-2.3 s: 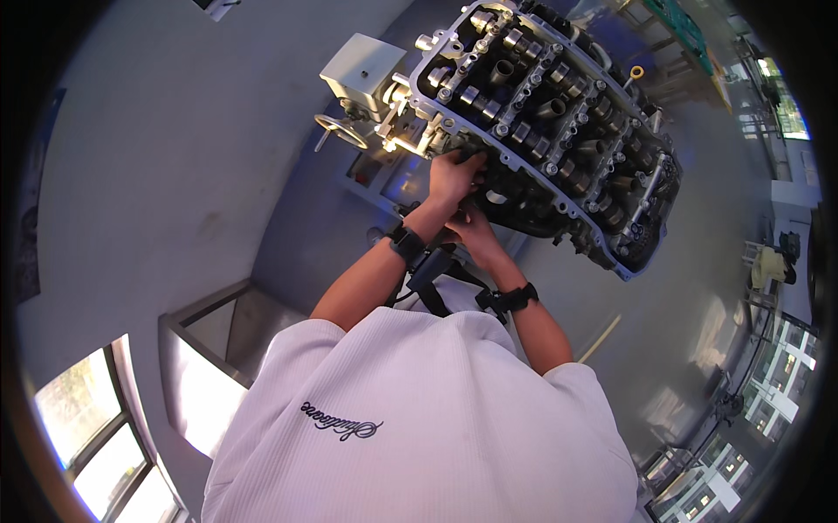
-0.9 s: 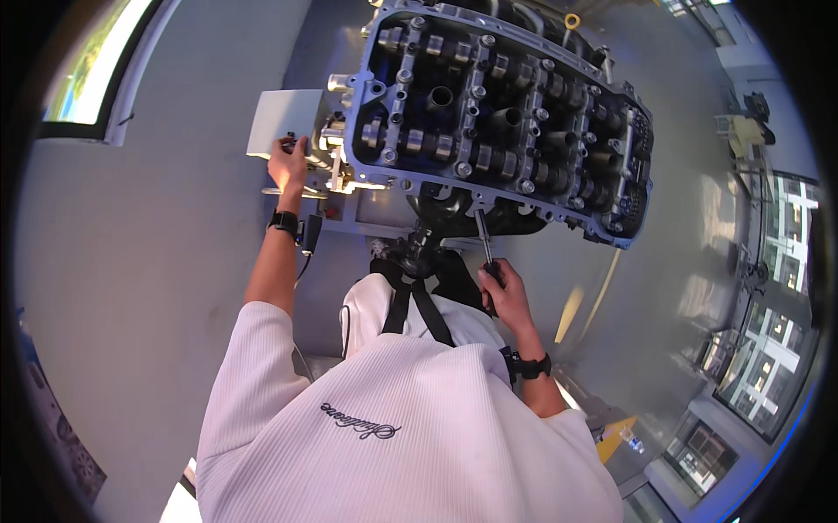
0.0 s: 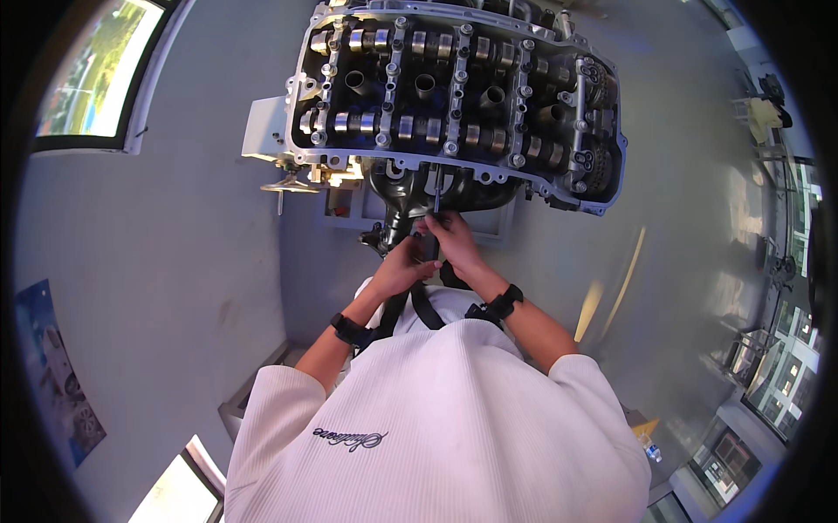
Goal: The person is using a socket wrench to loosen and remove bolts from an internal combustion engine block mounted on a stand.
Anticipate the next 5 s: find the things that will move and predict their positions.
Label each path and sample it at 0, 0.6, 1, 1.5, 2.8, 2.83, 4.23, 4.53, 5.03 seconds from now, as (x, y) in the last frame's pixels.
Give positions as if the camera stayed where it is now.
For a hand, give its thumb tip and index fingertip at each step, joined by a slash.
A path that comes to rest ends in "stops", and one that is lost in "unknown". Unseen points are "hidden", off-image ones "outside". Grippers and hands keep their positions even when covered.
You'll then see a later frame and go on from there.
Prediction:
black-handled socket wrench: (435, 217) (432, 232) (435, 256) (435, 259) (445, 255) (445, 256) (453, 246) stops
left hand: (433, 260)/(429, 253) (429, 259)/(434, 261) (418, 275)/(444, 285) (425, 283)/(440, 287) (437, 276)/(444, 280) (437, 275)/(447, 282) (446, 277)/(446, 272) stops
right hand: (430, 217)/(429, 215) (429, 244)/(427, 238) (435, 269)/(429, 261) (441, 269)/(430, 266) (453, 262)/(441, 259) (454, 263)/(441, 260) (459, 255)/(447, 253) stops

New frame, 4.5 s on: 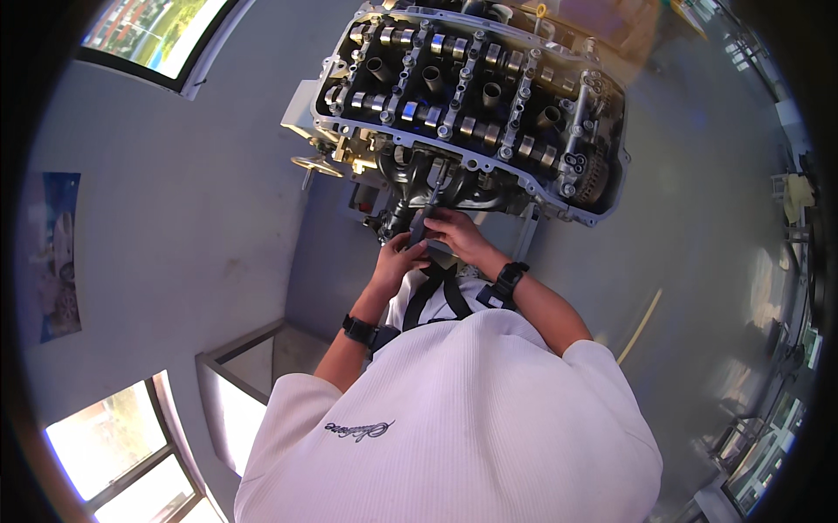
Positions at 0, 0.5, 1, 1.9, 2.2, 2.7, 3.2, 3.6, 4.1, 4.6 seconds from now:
left hand: (419, 238)/(422, 236) (417, 237)/(422, 239) (414, 236)/(420, 238) (404, 228)/(413, 235) (413, 238)/(410, 235) (416, 239)/(415, 236) (409, 228)/(416, 235) (409, 227)/(412, 228) (450, 181)/(449, 173) (450, 173)/(452, 166)

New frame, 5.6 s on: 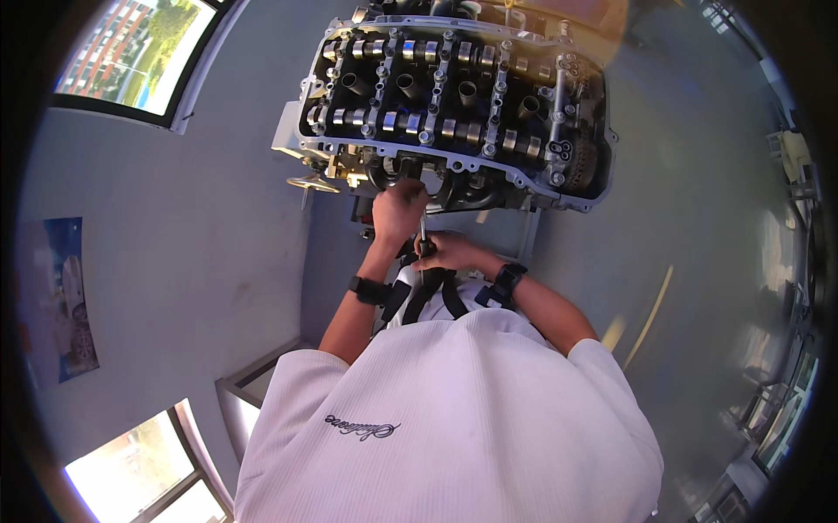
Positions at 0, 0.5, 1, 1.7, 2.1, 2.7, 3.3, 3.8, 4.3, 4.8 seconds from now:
black-handled socket wrench: (424, 241) (373, 224) (343, 195) (375, 189) (445, 190) (488, 195) (479, 213) (472, 225) (456, 224) (442, 208)
small dark metal nut: hidden (292, 174) (264, 117) (276, 112) hidden hidden hidden hidden hidden hidden
left hand: (423, 193)/(420, 188) (288, 173)/(295, 174) (273, 120)/(271, 117) (287, 115)/(285, 112) (292, 116)/(289, 113) (369, 173)/(374, 168) (464, 247)/(462, 232) (460, 248)/(468, 257) (453, 258)/(451, 267) (435, 231)/(442, 244)
right hand: (414, 266)/(420, 251) (381, 241)/(384, 229) (341, 210)/(355, 201) (368, 206)/(383, 201) (445, 195)/(441, 201) (485, 204)/(480, 211) (475, 216)/(474, 215) (465, 227)/(469, 223) (451, 231)/(452, 225) (436, 214)/(441, 208)

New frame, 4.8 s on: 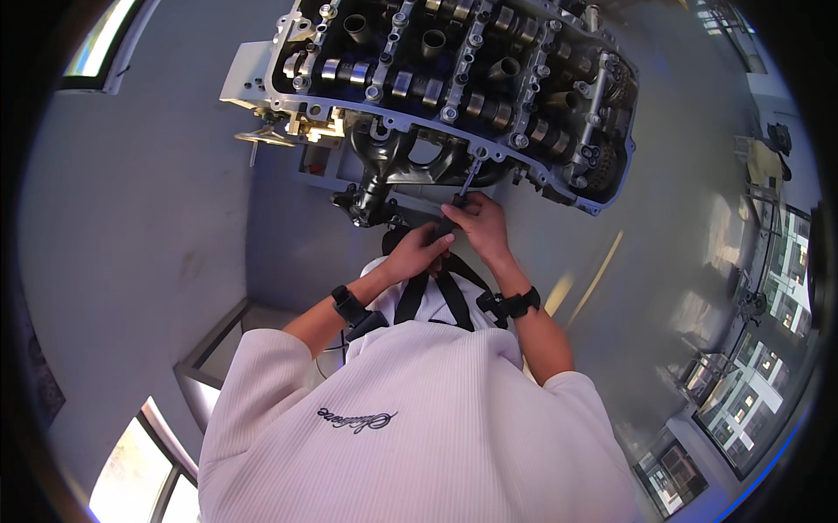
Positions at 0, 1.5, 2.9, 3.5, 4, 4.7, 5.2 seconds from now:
black-handled socket wrench: (458, 204) (502, 259) (433, 269) (418, 274) (422, 271) (421, 278) (416, 291)
left hand: (454, 235)/(455, 245) (500, 287)/(490, 283) (414, 295)/(418, 312) (406, 310)/(413, 311) (405, 301)/(416, 303) (412, 311)/(421, 312) (405, 310)/(426, 322)
right hand: (452, 212)/(453, 202) (495, 268)/(494, 256) (422, 277)/(424, 257) (412, 276)/(416, 260) (414, 278)/(419, 257) (425, 279)/(423, 264) (418, 297)/(413, 279)

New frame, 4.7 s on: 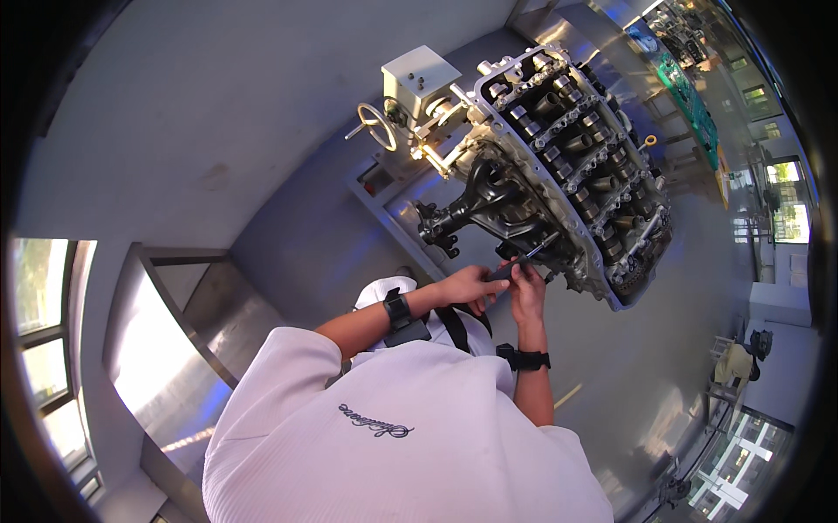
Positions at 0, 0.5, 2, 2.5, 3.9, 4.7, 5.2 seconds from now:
left hand: (508, 278)/(499, 293) (504, 274)/(504, 300) (498, 274)/(501, 294) (515, 280)/(514, 291) (503, 263)/(499, 269) stops

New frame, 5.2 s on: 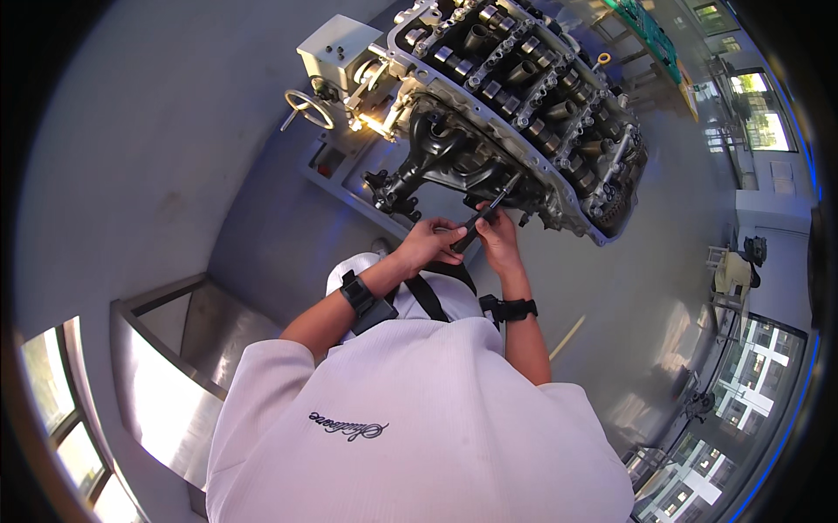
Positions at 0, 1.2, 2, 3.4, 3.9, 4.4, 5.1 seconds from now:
black-handled socket wrench: (484, 214) (496, 204) (493, 203) (590, 224) (630, 277) (586, 264) (493, 189)
left hand: (461, 228)/(461, 232) (476, 220)/(479, 232) (480, 216)/(484, 237) (618, 182)/(604, 187) (615, 204)/(607, 195) (524, 144)/(513, 140) (345, 19)/(339, 16)
right hand: (478, 222)/(480, 207) (499, 205)/(494, 195) (492, 210)/(490, 201) (586, 232)/(584, 222) (630, 287)/(621, 281) (595, 276)/(582, 269) (491, 187)/(486, 188)

